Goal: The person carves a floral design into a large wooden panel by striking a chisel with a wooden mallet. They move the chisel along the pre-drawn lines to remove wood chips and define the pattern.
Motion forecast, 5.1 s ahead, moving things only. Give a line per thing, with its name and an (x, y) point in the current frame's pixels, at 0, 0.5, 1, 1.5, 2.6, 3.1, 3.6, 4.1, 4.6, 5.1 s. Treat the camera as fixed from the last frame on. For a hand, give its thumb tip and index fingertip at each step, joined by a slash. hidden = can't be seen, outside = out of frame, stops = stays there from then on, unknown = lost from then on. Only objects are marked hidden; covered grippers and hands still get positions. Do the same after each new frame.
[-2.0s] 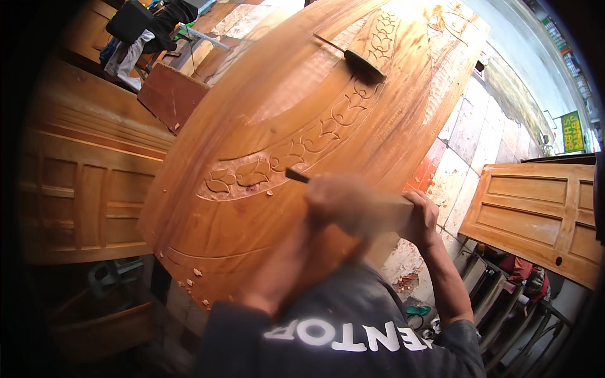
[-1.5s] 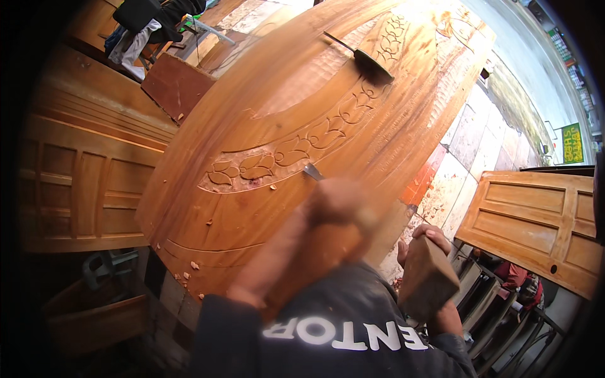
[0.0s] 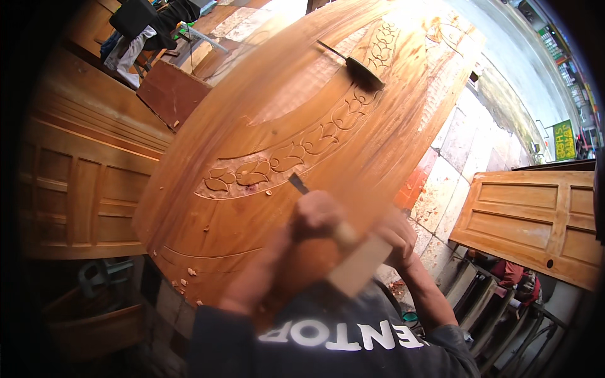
wooden block mallet: (364, 263) (355, 242) (356, 250) (345, 261) (363, 264) (381, 290) (366, 287) (345, 263) (333, 255) (339, 285)
left hand: (345, 211)/(338, 214) (348, 208)/(345, 209) (347, 209)/(344, 209) (337, 207)/(330, 207) (345, 207)/(337, 207) (345, 215)/(339, 216) (340, 218)/(335, 217) (336, 213)/(331, 214) (333, 214)/(324, 215) (328, 219)/(321, 219)
right hand: (369, 236)/(379, 227) (376, 226)/(385, 219) (375, 226)/(377, 216) (368, 229)/(369, 220) (368, 228)/(371, 219) (370, 245)/(385, 237) (360, 241)/(372, 238) (360, 236)/(368, 230) (359, 240)/(366, 236) (354, 244)/(352, 234)

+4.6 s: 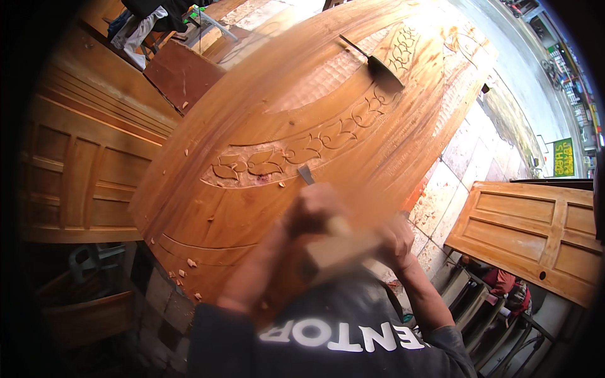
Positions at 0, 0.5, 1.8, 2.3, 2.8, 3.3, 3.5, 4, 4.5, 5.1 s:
wood-handled steel chisel: (312, 183) (312, 185) (317, 190) (316, 186) (309, 186) (282, 186) (315, 189) (314, 181) (313, 175) (320, 206)
wooden block mallet: (345, 252) (349, 283) (382, 292) (354, 245) (357, 279) (346, 254) (391, 239) (384, 199) (419, 207) (425, 237)
left hand: (347, 211)/(339, 212) (341, 216)/(334, 216) (351, 215)/(346, 215) (347, 212)/(343, 213) (340, 215)/(333, 215) (325, 211)/(316, 212) (356, 207)/(348, 209) (359, 189)/(353, 192) (360, 182)/(349, 183) (358, 229)/(356, 231)
right hand: (371, 239)/(380, 235) (366, 242)/(367, 232) (373, 245)/(391, 240) (373, 230)/(381, 224) (365, 238)/(370, 230) (369, 236)/(375, 222) (375, 242)/(397, 222) (368, 238)/(392, 220) (364, 237)/(378, 224) (384, 259)/(397, 249)

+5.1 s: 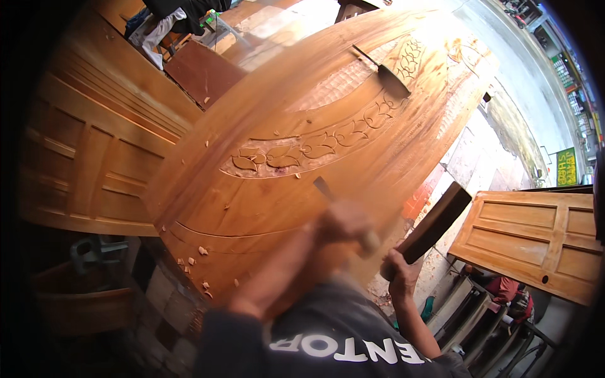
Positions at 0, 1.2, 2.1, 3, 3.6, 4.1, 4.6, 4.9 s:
wood-handled steel chisel: (333, 198) (320, 182) (317, 177) (320, 189) (318, 180) (317, 180) (316, 175) (299, 180)
wooden block mallet: (430, 230) (350, 237) (347, 252) (377, 266) (382, 260) (344, 240) (337, 239) (346, 248)
left hand: (368, 221)/(366, 223) (348, 211)/(346, 209) (348, 203)/(342, 203) (348, 214)/(348, 211) (351, 203)/(348, 202) (346, 207)/(347, 204) (346, 205)/(346, 202) (337, 202)/(338, 199)
right hand: (392, 251)/(404, 243) (379, 225)/(378, 215) (377, 229)/(377, 225) (371, 242)/(389, 234) (380, 225)/(386, 215) (373, 224)/(372, 215) (369, 223)/(366, 213) (376, 226)/(373, 216)

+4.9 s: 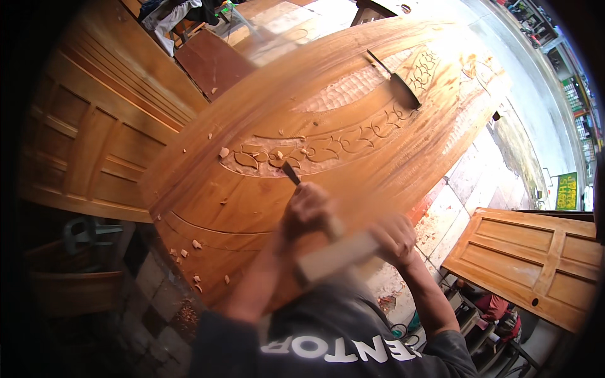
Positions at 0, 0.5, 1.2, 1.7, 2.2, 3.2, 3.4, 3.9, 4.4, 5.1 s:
wood-handled steel chisel: (299, 183) (317, 187) (311, 184) (304, 184) (303, 181) (368, 183) (377, 169) (390, 162) stops
wooden block mallet: (340, 256) (347, 315) (302, 273) (286, 278) (285, 279) (411, 263) (430, 258) (481, 256) (437, 207) (449, 213)
left hand: (336, 209)/(337, 206) (340, 222)/(343, 217) (318, 222)/(322, 216) (311, 223)/(313, 218) (303, 220)/(308, 216) (396, 212)/(401, 210) (402, 200)/(408, 197) (418, 190)/(422, 188) (421, 186)/(422, 186) (421, 185)/(418, 182)
right hand: (373, 237)/(372, 227) (359, 269)/(376, 272) (339, 256)/(340, 248) (327, 265)/(326, 258) (328, 254)/(325, 245) (382, 275)/(413, 266) (394, 271)/(425, 259) (437, 246)/(454, 243) (407, 234)/(442, 221) (406, 228)/(438, 216)

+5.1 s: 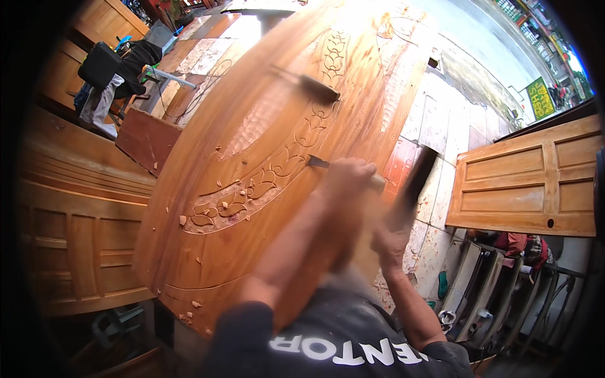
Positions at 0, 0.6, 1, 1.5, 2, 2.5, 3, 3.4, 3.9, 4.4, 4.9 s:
wood-handled steel chisel: (328, 165) (324, 175) (321, 176) (319, 178) (319, 174) (298, 190) (274, 150) (322, 173) (319, 174) (318, 180) (317, 179)
wooden block mallet: (412, 189) (432, 219) (465, 220) (411, 216) (387, 204) (388, 216) (429, 233) (442, 237) (385, 226) (423, 221) (417, 219)
left hand: (372, 175)/(366, 174) (370, 190)/(362, 187) (366, 195)/(359, 191) (362, 196)/(354, 195) (364, 195)/(354, 189) (347, 197)/(341, 198) (311, 139)/(308, 136) (366, 191)/(357, 188) (358, 200)/(350, 196) (365, 198)/(355, 197) (361, 195)/(353, 196)
right hand: (373, 222)/(403, 196) (396, 247)/(421, 227) (427, 230)/(441, 222) (377, 244)/(395, 231) (354, 237)/(388, 213) (354, 253)/(392, 224) (387, 258)/(428, 239) (392, 259)/(424, 242) (360, 238)/(386, 215) (388, 248)/(416, 229) (370, 243)/(390, 229)

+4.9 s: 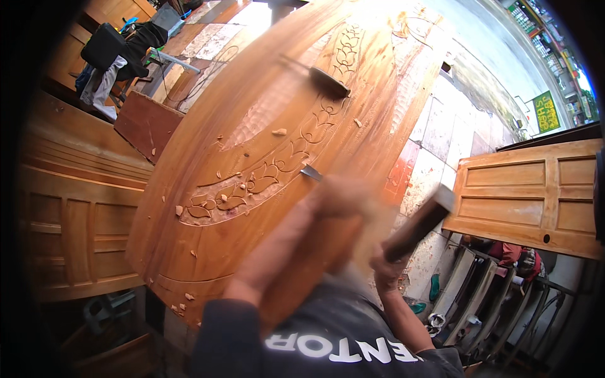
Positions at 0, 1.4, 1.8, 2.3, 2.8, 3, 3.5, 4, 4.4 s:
wood-handled steel chisel: (320, 178) (315, 186) (318, 182) (311, 180) (313, 188) (308, 189) (307, 186) (266, 209) (257, 211)
wooden block mallet: (418, 225) (445, 256) (413, 241) (393, 224) (444, 262) (378, 218) (400, 247) (391, 243) (406, 209)
left hand: (365, 197)/(356, 198) (362, 206)/(353, 206) (361, 211)/(348, 203) (357, 204)/(348, 199) (355, 214)/(345, 211) (351, 213)/(342, 212) (347, 214)/(339, 211) (320, 208)/(317, 194) (285, 194)/(261, 173)
right hand: (369, 245)/(390, 232) (388, 261)/(406, 251) (356, 251)/(375, 239) (354, 246)/(380, 233) (376, 260)/(395, 251) (354, 248)/(373, 238) (343, 255)/(365, 239) (355, 269)/(379, 255) (376, 244)/(391, 229)

